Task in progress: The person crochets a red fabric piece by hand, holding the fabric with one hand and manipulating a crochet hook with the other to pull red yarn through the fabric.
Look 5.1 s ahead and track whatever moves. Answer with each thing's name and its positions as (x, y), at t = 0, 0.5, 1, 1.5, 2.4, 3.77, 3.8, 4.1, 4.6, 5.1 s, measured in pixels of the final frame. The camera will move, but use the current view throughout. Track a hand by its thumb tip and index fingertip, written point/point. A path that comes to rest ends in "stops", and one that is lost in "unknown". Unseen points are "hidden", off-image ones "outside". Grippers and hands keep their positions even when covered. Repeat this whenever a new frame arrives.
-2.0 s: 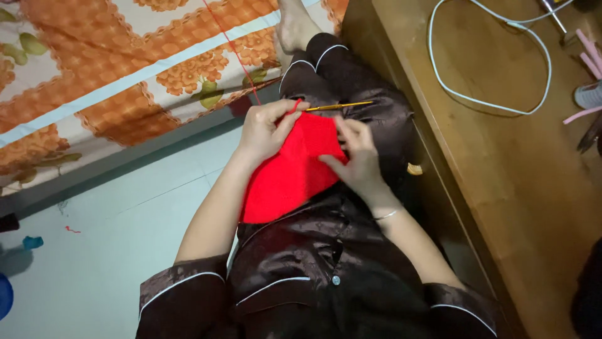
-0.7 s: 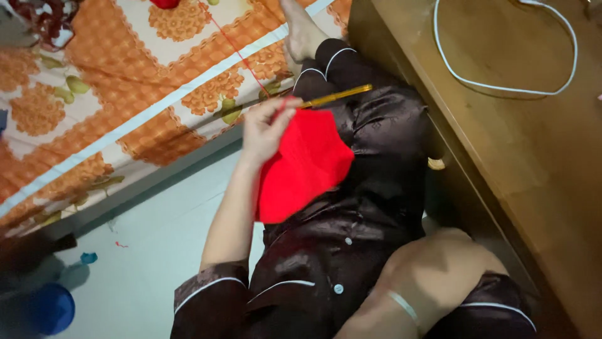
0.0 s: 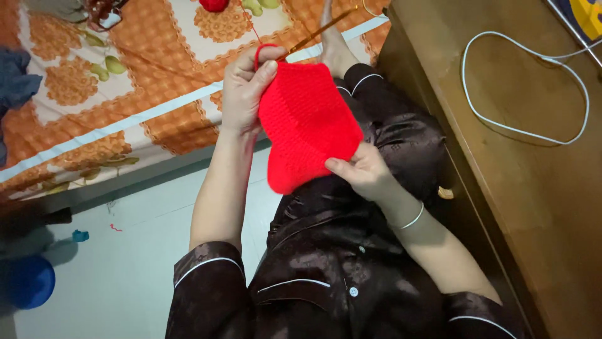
red crocheted fabric piece: (307, 124) (315, 132) (318, 135) (318, 125) (342, 169) (354, 163) (353, 164) (354, 163) (351, 170) (353, 174)
gold crochet hook: (322, 30) (358, 32) (357, 47) (365, 38) (435, 114) (427, 98) (427, 97) (425, 94) (435, 105) (438, 110)
left hand: (275, 65)/(279, 53) (308, 43)/(316, 35) (320, 52)/(327, 46) (324, 39)/(333, 37) (387, 106)/(395, 95) (383, 95)/(393, 88) (383, 95)/(392, 88) (386, 93)/(395, 84) (389, 98)/(399, 90) (393, 104)/(401, 97)
right hand: (328, 162)/(320, 145) (327, 183)/(326, 143) (375, 133)/(373, 123) (332, 191)/(352, 132) (380, 133)/(393, 102) (391, 129)/(402, 135) (390, 131)/(403, 135) (387, 127)/(399, 130) (392, 127)/(402, 138) (392, 130)/(398, 143)

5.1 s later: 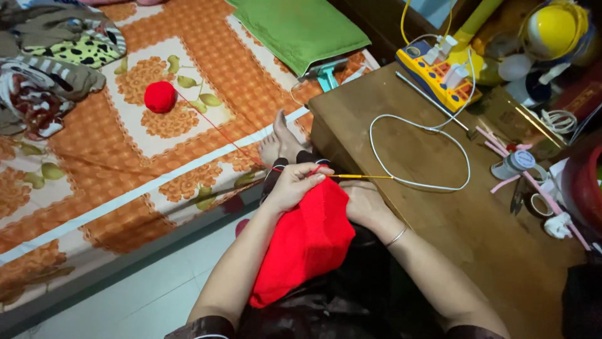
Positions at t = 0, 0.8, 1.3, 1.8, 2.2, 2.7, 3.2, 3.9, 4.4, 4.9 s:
red crocheted fabric piece: (305, 241) (304, 240) (305, 240) (305, 240) (305, 241) (305, 239) (305, 245) (306, 258) (306, 259) (309, 263)
gold crochet hook: (360, 176) (360, 178) (359, 178) (361, 178) (361, 179) (362, 180) (361, 186) (369, 209) (375, 201) (388, 212)
left hand: (325, 176)/(330, 169) (325, 176)/(331, 170) (326, 177)/(332, 171) (325, 177)/(331, 170) (326, 178)/(332, 172) (326, 179)/(332, 173) (320, 183)/(326, 177) (338, 230)/(339, 192) (330, 226)/(337, 191) (329, 230)/(335, 198)
right hand: (332, 195)/(340, 205) (330, 196)/(339, 207) (328, 192)/(336, 202) (329, 194)/(332, 203) (328, 194)/(334, 199) (347, 198)/(340, 190) (347, 211)/(337, 200) (352, 209)/(346, 204) (352, 207)/(348, 210) (355, 216)/(354, 218)

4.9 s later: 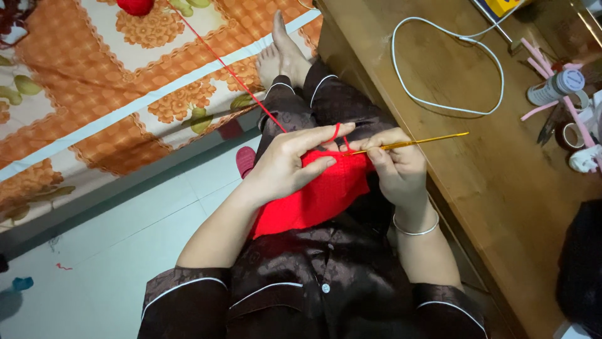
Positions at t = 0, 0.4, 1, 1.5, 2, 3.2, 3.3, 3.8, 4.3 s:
red crocheted fabric piece: (314, 197) (319, 195) (323, 195) (319, 193) (318, 191) (314, 194) (314, 194) (323, 191) (329, 192)
gold crochet hook: (409, 143) (405, 160) (372, 174) (402, 164) (402, 162) (392, 150) (394, 151) stops
left hand: (339, 162)/(349, 125) (340, 157)/(350, 128) (345, 150)/(340, 113) (333, 147)/(341, 121) (335, 145)/(344, 124) (349, 150)/(357, 129) (351, 150)/(358, 128) (342, 151)/(354, 141) (343, 153)/(341, 111)
right hand: (370, 147)/(367, 149) (361, 149)/(362, 149) (351, 152)/(347, 144) (367, 155)/(357, 154) (369, 152)/(362, 152) (373, 146)/(365, 143) (371, 147)/(364, 143) (378, 139)/(371, 133) (378, 142)/(366, 138)

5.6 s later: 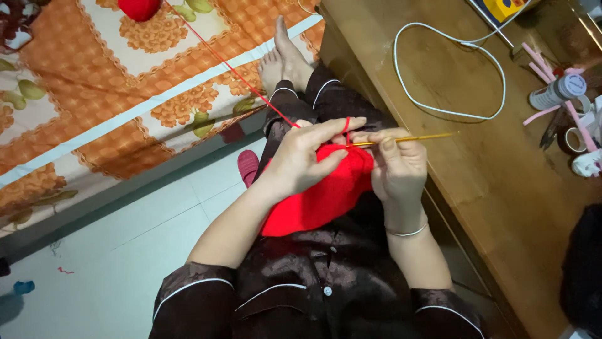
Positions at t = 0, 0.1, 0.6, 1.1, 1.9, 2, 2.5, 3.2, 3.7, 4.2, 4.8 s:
gold crochet hook: (403, 139) (394, 144) (385, 149) (390, 146) (384, 143) (383, 142) (389, 144) (393, 139) (390, 146) (394, 156) (393, 159)
left hand: (350, 156)/(361, 120) (353, 155)/(363, 117) (360, 160)/(368, 119) (355, 157)/(365, 116) (351, 153)/(350, 112) (351, 154)/(349, 113) (349, 157)/(347, 119) (350, 157)/(343, 117) (342, 151)/(339, 113) (342, 158)/(336, 159) (330, 149)/(325, 154)
right hand: (385, 137)/(373, 139) (375, 140)/(365, 142) (361, 148)/(355, 144) (372, 145)/(364, 139) (381, 140)/(369, 134) (380, 139)/(369, 134) (382, 141)/(371, 136) (374, 131)/(369, 122) (374, 144)/(368, 136) (373, 151)/(365, 145) (370, 154)/(362, 147)

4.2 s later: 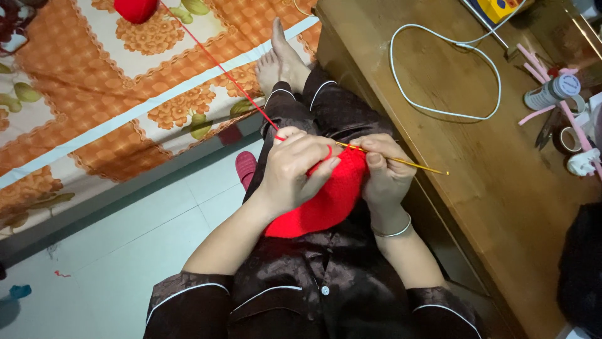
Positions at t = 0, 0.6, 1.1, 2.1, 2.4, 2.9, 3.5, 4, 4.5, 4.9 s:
gold crochet hook: (391, 158) (391, 161) (388, 163) (388, 160) (387, 160) (389, 176) (374, 154) (373, 147) (374, 156) (379, 162)
left hand: (339, 160)/(334, 161) (327, 152)/(323, 157) (338, 180)/(331, 180) (346, 168)/(344, 127) (341, 164)/(340, 127) (339, 164)/(339, 124) (337, 158)/(341, 139) (327, 152)/(320, 112) (336, 156)/(328, 114) (338, 161)/(335, 120)
right hand: (370, 153)/(363, 147) (368, 156)/(360, 149) (363, 159)/(356, 154) (368, 156)/(362, 149) (359, 154)/(362, 147) (358, 164)/(363, 161) (355, 140)/(353, 139) (364, 142)/(355, 135) (357, 153)/(352, 146) (352, 158)/(350, 154)

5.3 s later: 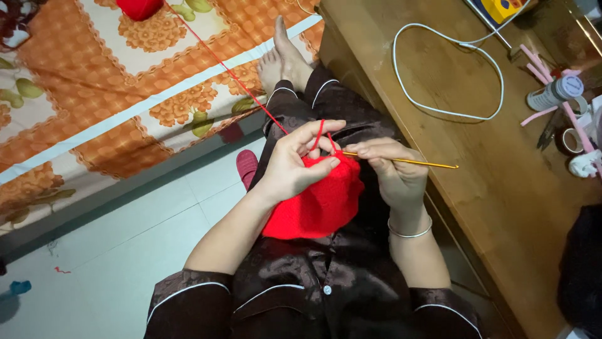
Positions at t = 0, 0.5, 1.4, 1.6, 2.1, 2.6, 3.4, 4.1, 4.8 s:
gold crochet hook: (399, 160) (404, 172) (391, 150) (399, 146) (404, 139) (408, 140) (370, 184) (405, 170) (396, 150)
left hand: (338, 160)/(341, 123) (337, 165)/(345, 129) (351, 168)/(362, 139) (352, 169)/(359, 136) (338, 164)/(354, 128) (338, 165)/(353, 128) (338, 151)/(336, 111) (334, 156)/(347, 130) (338, 155)/(343, 140)
right hand: (368, 157)/(360, 158) (367, 164)/(361, 165) (368, 151)/(361, 151) (375, 147)/(366, 149) (382, 138)/(373, 139) (380, 141)/(373, 141) (348, 160)/(344, 153) (375, 162)/(362, 157) (378, 145)/(364, 140)

